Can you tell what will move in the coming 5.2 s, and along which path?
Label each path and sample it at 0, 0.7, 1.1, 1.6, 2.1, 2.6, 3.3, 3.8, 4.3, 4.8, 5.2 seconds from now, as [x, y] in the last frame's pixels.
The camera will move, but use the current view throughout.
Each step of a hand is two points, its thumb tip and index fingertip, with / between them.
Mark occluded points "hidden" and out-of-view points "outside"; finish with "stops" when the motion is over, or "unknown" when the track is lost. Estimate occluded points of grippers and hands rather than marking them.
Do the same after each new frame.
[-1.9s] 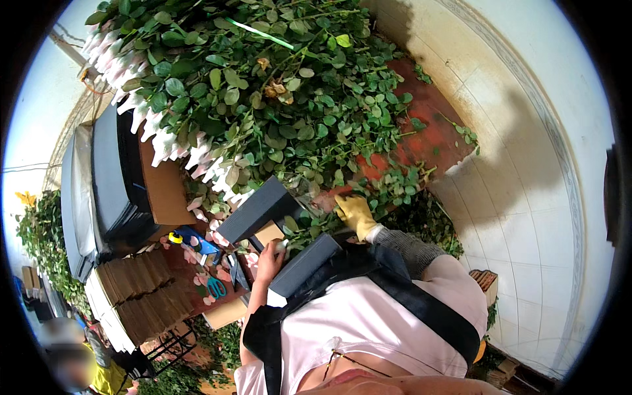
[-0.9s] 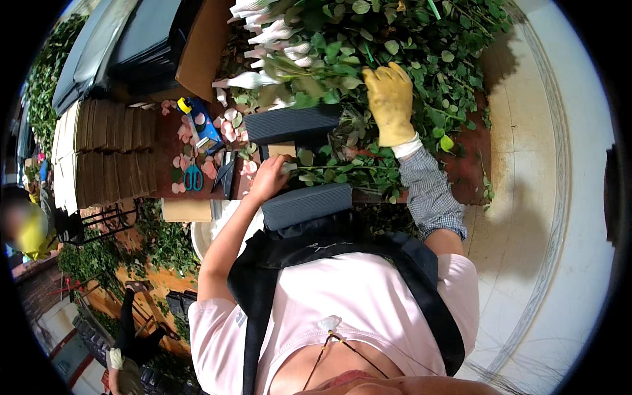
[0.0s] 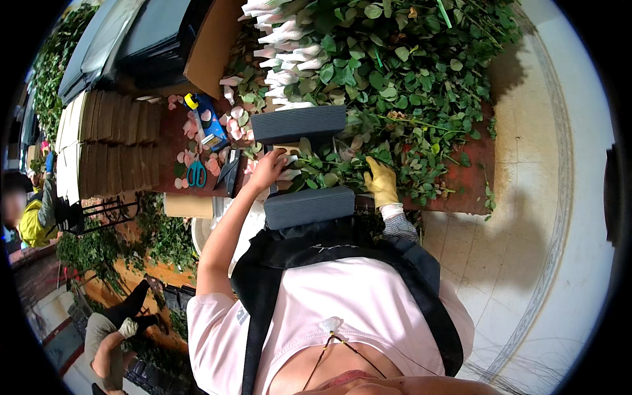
long-stemmed pink rose: hidden hidden hidden hidden hidden outside [344, 165] [343, 169] [343, 169] hidden hidden
long-stemmed pink rose: hidden hidden hidden hidden hidden hidden hidden hidden outside [342, 153] [340, 166]
left hand: [287, 161]/[285, 151] [290, 161]/[290, 153] [291, 166]/[288, 155] [289, 185]/[290, 172] [290, 185]/[288, 164] [291, 184]/[292, 165] [291, 185]/[290, 167] [287, 182]/[290, 171] [290, 181]/[289, 168] [292, 179]/[286, 159] [288, 179]/[285, 160]
right hand: [366, 170]/[369, 156] [304, 176]/[304, 167] [302, 171]/[306, 171] [387, 156]/[384, 153] [385, 162]/[396, 152] outside [363, 159]/[360, 157] [390, 95]/[385, 81] outside [379, 147]/[376, 144] [364, 169]/[366, 164]

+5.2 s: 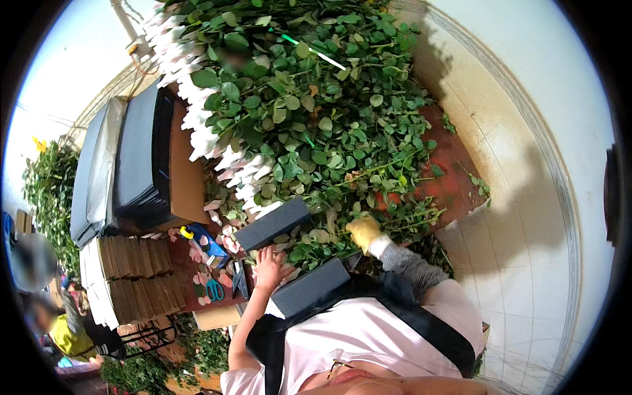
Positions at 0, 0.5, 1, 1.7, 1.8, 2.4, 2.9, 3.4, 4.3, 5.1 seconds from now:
long-stemmed pink rose: hidden [286, 61] [313, 114] [318, 230] [307, 231] stops
white mesh bud sleeves: hidden hidden hidden [283, 264] [283, 264] [283, 265] [282, 262] [275, 258] [240, 269] hidden
left hand: [291, 269]/[282, 254] [291, 269]/[281, 254] [293, 268]/[282, 253] [290, 269]/[280, 257] [276, 271]/[269, 263] [283, 278]/[284, 281] [281, 273]/[279, 276] [278, 260]/[274, 265] [254, 267]/[254, 268] [250, 316]/[243, 317]
right hand: [351, 232]/[351, 227] [284, 67]/[282, 59] [375, 105]/[365, 98] [346, 225]/[344, 217] [347, 232]/[339, 219] [314, 267]/[315, 265] [311, 262]/[310, 256] [305, 254]/[302, 247] [298, 246]/[302, 244] [292, 251]/[296, 246]

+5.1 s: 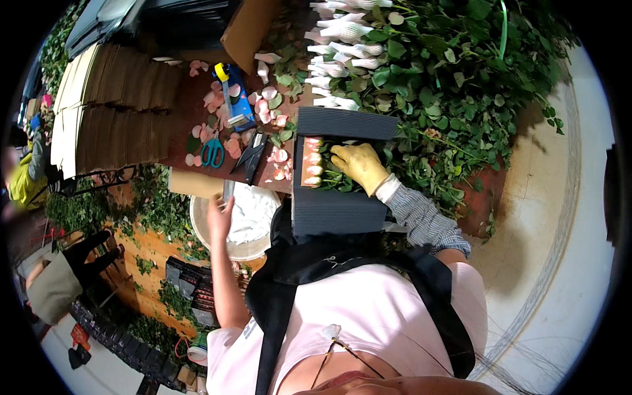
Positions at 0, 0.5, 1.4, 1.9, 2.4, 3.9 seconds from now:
left hand: [234, 199]/[225, 195] [292, 172]/[298, 168] [311, 183]/[308, 171] [305, 170]/[301, 165] [310, 157]/[299, 147] [316, 162]/[315, 161]
right hand: [331, 158]/[337, 155] [322, 178]/[325, 172] [320, 166]/[324, 164] [318, 158]/[322, 152] [319, 155]/[323, 143] outside

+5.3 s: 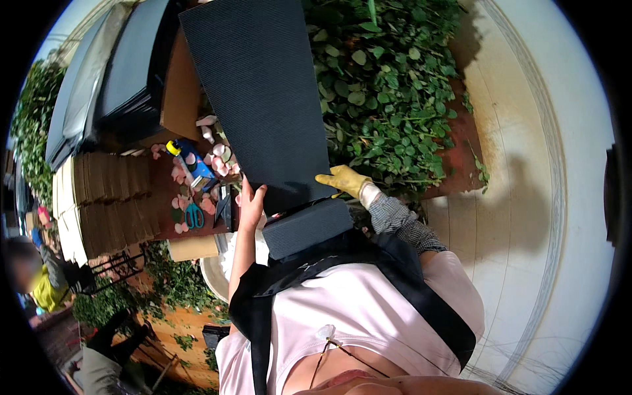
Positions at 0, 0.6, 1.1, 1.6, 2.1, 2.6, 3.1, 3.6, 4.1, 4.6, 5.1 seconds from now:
black corrugated sheet: [262, 99] [268, 118] [303, 211] [272, 136] [282, 138] [282, 136] [282, 142] [278, 145] [278, 145] [275, 146] [302, 140]
small brown cardboard piece: hidden hidden hidden hidden hidden [71, 229] [266, 206] [282, 197] [280, 196] [275, 184] [274, 185]
left hand: [265, 187]/[257, 171] [273, 209]/[259, 217] [262, 213]/[254, 215] [277, 163]/[266, 147] [165, 178]/[152, 163] [81, 221]/[62, 236] [260, 201]/[264, 204] [274, 185]/[267, 191] [275, 190]/[263, 192] [293, 204]/[285, 200] [290, 201]/[284, 196]
right hand: [318, 178]/[330, 175] [310, 181]/[328, 185] [295, 204]/[277, 182] [300, 199]/[272, 174] [297, 190]/[275, 172] [299, 191]/[277, 174] [294, 187]/[281, 179] [290, 190]/[292, 183] [295, 193]/[285, 185] [280, 167]/[273, 152] [333, 139]/[332, 119]

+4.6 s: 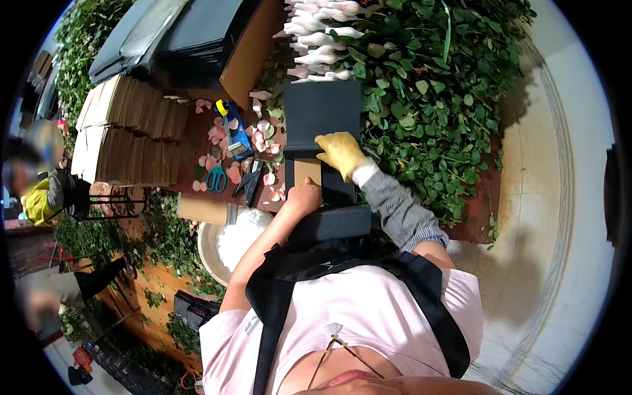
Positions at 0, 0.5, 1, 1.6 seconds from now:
long-stemmed pink rose: hidden hidden [429, 139] [397, 149]
black corrugated sheet: [323, 138] [362, 138] stops
small brown cardboard piece: [307, 175] [306, 175] [302, 187] [304, 174]
right hand: [320, 159]/[318, 144] [378, 151]/[383, 133] [436, 137]/[439, 130] [404, 142]/[408, 128]

